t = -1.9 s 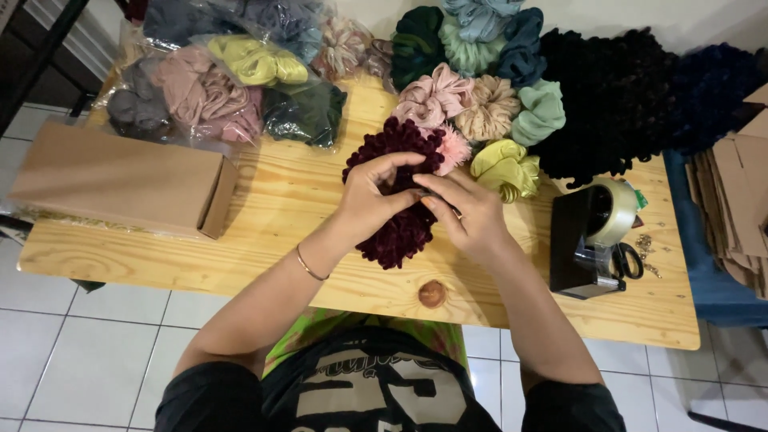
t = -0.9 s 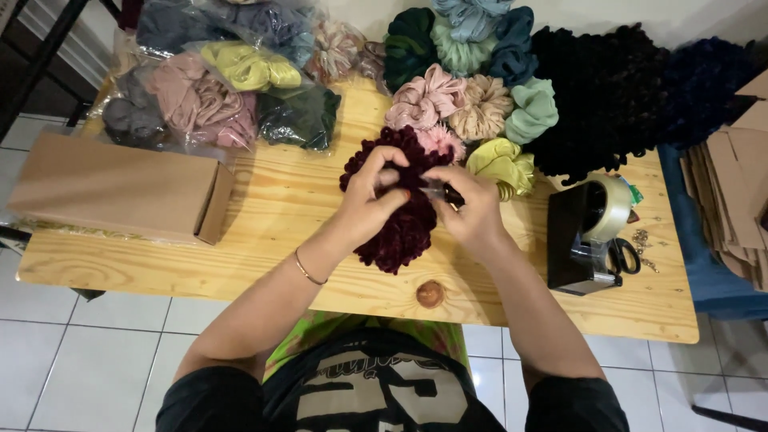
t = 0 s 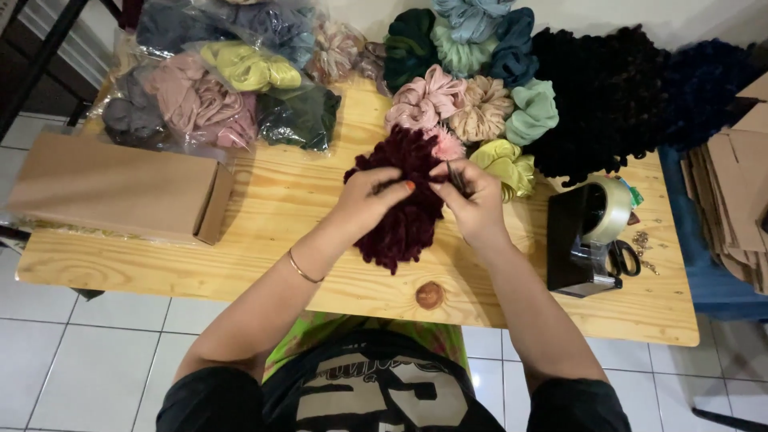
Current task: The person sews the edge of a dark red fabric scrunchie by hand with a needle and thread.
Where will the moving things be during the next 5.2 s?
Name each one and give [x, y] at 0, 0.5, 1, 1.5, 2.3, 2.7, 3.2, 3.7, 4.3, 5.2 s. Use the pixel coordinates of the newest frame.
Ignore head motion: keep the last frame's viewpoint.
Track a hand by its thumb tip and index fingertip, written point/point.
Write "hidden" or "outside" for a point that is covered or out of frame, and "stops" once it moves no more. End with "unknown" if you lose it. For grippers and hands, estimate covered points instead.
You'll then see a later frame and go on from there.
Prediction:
small black thread snips: [456, 181] [470, 184] [441, 206] [443, 203] [475, 172] [442, 196] [443, 193] [448, 195] [470, 187] [447, 187]
left hand: [411, 185]/[401, 173] [410, 184]/[398, 181] [401, 179]/[396, 178] [418, 193]/[413, 190] [422, 207]/[441, 185] [407, 189]/[417, 153] [412, 194]/[424, 158] [409, 188]/[419, 153] [412, 181]/[420, 157] [402, 185]/[407, 153]
right hand: [432, 180]/[432, 168] [443, 177]/[439, 166] [414, 196]/[411, 193] [422, 195]/[407, 179] [448, 160]/[454, 136] [429, 194]/[420, 179] [429, 190]/[422, 176] [433, 188]/[419, 178] [448, 178]/[442, 155] [454, 184]/[431, 172]

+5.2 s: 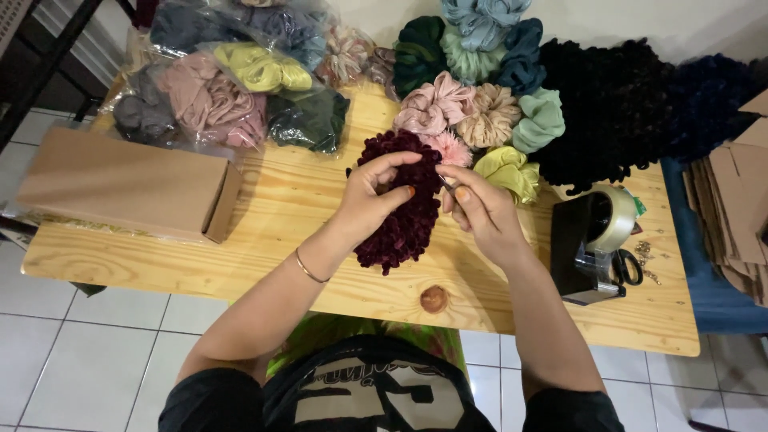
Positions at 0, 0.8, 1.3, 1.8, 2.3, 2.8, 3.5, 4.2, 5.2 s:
dark red ruffled scrunchie: [397, 200] [399, 196] [397, 199] [396, 203] [395, 203] [396, 203] [394, 197] [400, 199] [389, 161]
small black thread snips: [454, 192] [434, 199] [462, 204] [467, 207] [445, 205] [447, 200] [461, 189] [465, 181] [462, 213]
left hand: [409, 189]/[415, 157] [428, 197]/[426, 190] [419, 190]/[426, 156] [416, 177]/[425, 172] [426, 197]/[427, 171] [419, 198]/[423, 169] [402, 190]/[408, 170] [407, 199]/[413, 173] [391, 163]/[383, 149]
right hand: [461, 189]/[438, 176] [443, 185]/[431, 194] [444, 194]/[432, 182] [443, 194]/[434, 186] [433, 202]/[424, 187] [436, 195]/[428, 182] [460, 183]/[441, 176] [475, 174]/[453, 177] [427, 206]/[450, 181]

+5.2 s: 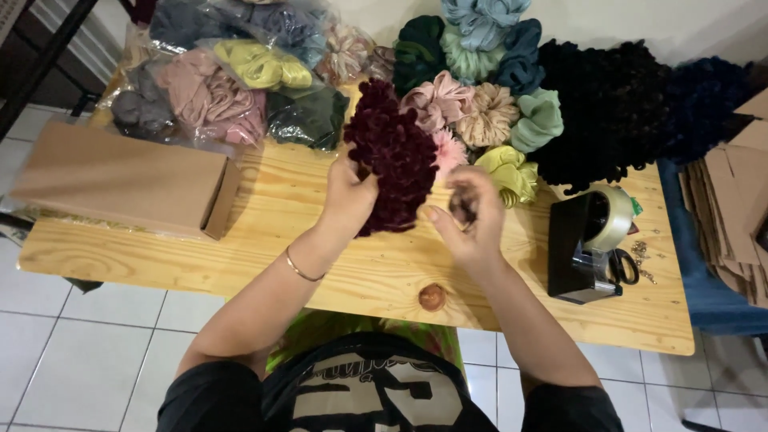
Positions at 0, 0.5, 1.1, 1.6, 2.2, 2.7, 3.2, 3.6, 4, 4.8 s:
dark red ruffled scrunchie: [390, 158] [398, 181] [406, 191] [401, 185] [395, 176] [402, 186] stops
small black thread snips: [462, 210] [466, 181] [471, 179] [486, 192] [464, 190] [472, 197] [495, 172] [448, 195] [506, 171] [463, 192]
left hand: [392, 160]/[384, 146] [409, 182]/[393, 149] [433, 213]/[430, 201] [422, 188]/[426, 158] [424, 198]/[413, 151] [426, 209]/[424, 150] [428, 216]/[424, 150] [426, 214]/[426, 154] [421, 204]/[418, 146] [425, 196]/[425, 154]
right hand: [427, 203]/[450, 178] [443, 186]/[447, 170] [448, 175]/[453, 167] [458, 181]/[462, 175] [436, 187]/[447, 168] [437, 186]/[451, 171] [477, 166]/[478, 157] [423, 187]/[440, 163] [485, 159]/[481, 158] [432, 180]/[442, 168]

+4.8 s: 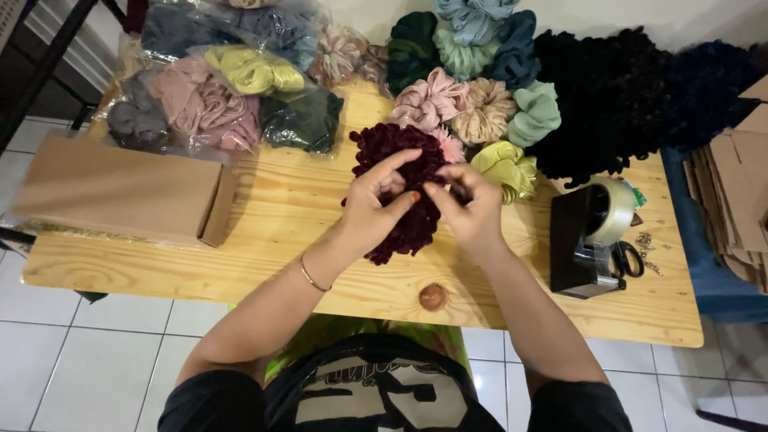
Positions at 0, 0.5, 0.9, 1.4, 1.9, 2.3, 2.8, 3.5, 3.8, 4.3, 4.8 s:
small black thread snips: [458, 191] [488, 179] [440, 213] [444, 196] [461, 198] [454, 197] [464, 185] [471, 173] [454, 199] [469, 195] [482, 174]
left hand: [420, 197]/[418, 154] [400, 163]/[408, 158] [410, 187]/[413, 169] [420, 195]/[423, 163] [417, 197]/[420, 160] [412, 191]/[414, 158] [415, 194]/[419, 160] [413, 197]/[420, 157] [408, 196]/[417, 153] [420, 203]/[430, 158] [425, 208]/[430, 166]
right hand: [427, 180]/[437, 168] [461, 172]/[467, 150] [413, 216]/[408, 203] [436, 195]/[417, 177] [440, 189]/[427, 178] [440, 192]/[425, 178] [453, 178]/[437, 163] [464, 168]/[449, 149] [439, 197]/[420, 184] [432, 191]/[440, 166] [459, 167]/[461, 153]

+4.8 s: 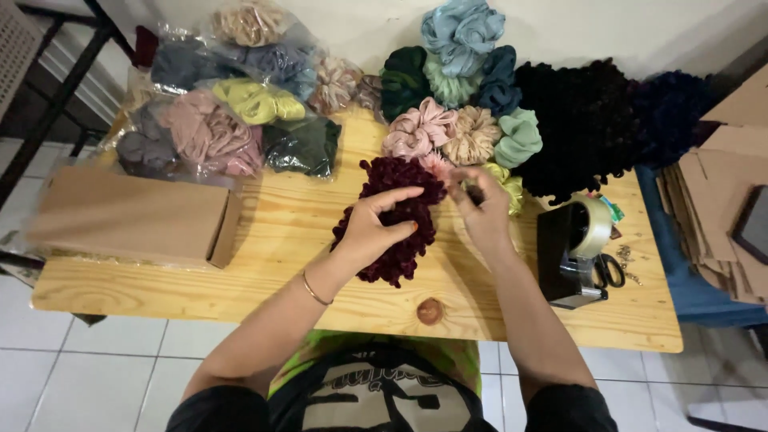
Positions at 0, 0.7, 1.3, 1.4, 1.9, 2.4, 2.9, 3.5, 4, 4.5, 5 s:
dark red ruffled scrunchie: [394, 220] [386, 211] [382, 204] [382, 204] [382, 202] [383, 203] [385, 201] [386, 205] stops
small black thread snips: [472, 192] [459, 192] [431, 215] [428, 214] [434, 210] [436, 210] [446, 212] [452, 208] [457, 236] [443, 216] [447, 213]
left hand: [419, 223]/[424, 185] [409, 220]/[425, 193] [404, 209]/[417, 174] [405, 209]/[418, 174] [408, 212]/[422, 177] [409, 211]/[422, 177] [411, 204]/[422, 162] [416, 205]/[424, 170] [411, 195]/[417, 171] [419, 203]/[430, 165] [420, 203]/[431, 160]
right hand: [450, 185]/[452, 172] [434, 189]/[436, 179] [425, 212]/[414, 195] [422, 210]/[411, 194] [429, 204]/[417, 192] [431, 205]/[418, 191] [436, 202]/[421, 188] [444, 201]/[425, 189] [441, 231]/[424, 221] [434, 210]/[422, 201] [437, 205]/[426, 195]

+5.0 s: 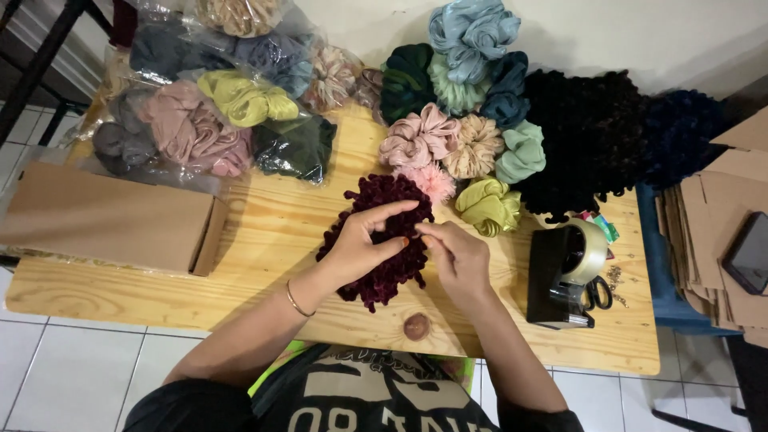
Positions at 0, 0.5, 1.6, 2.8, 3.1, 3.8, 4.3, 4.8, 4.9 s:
dark red ruffled scrunchie: [379, 240] [379, 239] [377, 239] [384, 247] [384, 245] [384, 247] [383, 245] [392, 249] [391, 250]
small black thread snips: [438, 244] [439, 245] [454, 253] [441, 240] [451, 245] [441, 244] [451, 243] [454, 229] [461, 232]
left hand: [410, 239]/[423, 195] [405, 237]/[416, 189] [410, 229]/[416, 193] [417, 247]/[427, 198] [412, 241]/[425, 198] [409, 250]/[414, 188] [407, 238]/[398, 186] [411, 244]/[404, 207] [405, 238]/[396, 212]
right hand: [429, 235]/[418, 224] [428, 236]/[414, 222] [439, 249]/[429, 237] [424, 232]/[419, 222] [431, 241]/[425, 228] [420, 233]/[422, 224] [422, 235]/[434, 220] [436, 223]/[436, 222] [439, 220]/[443, 210]

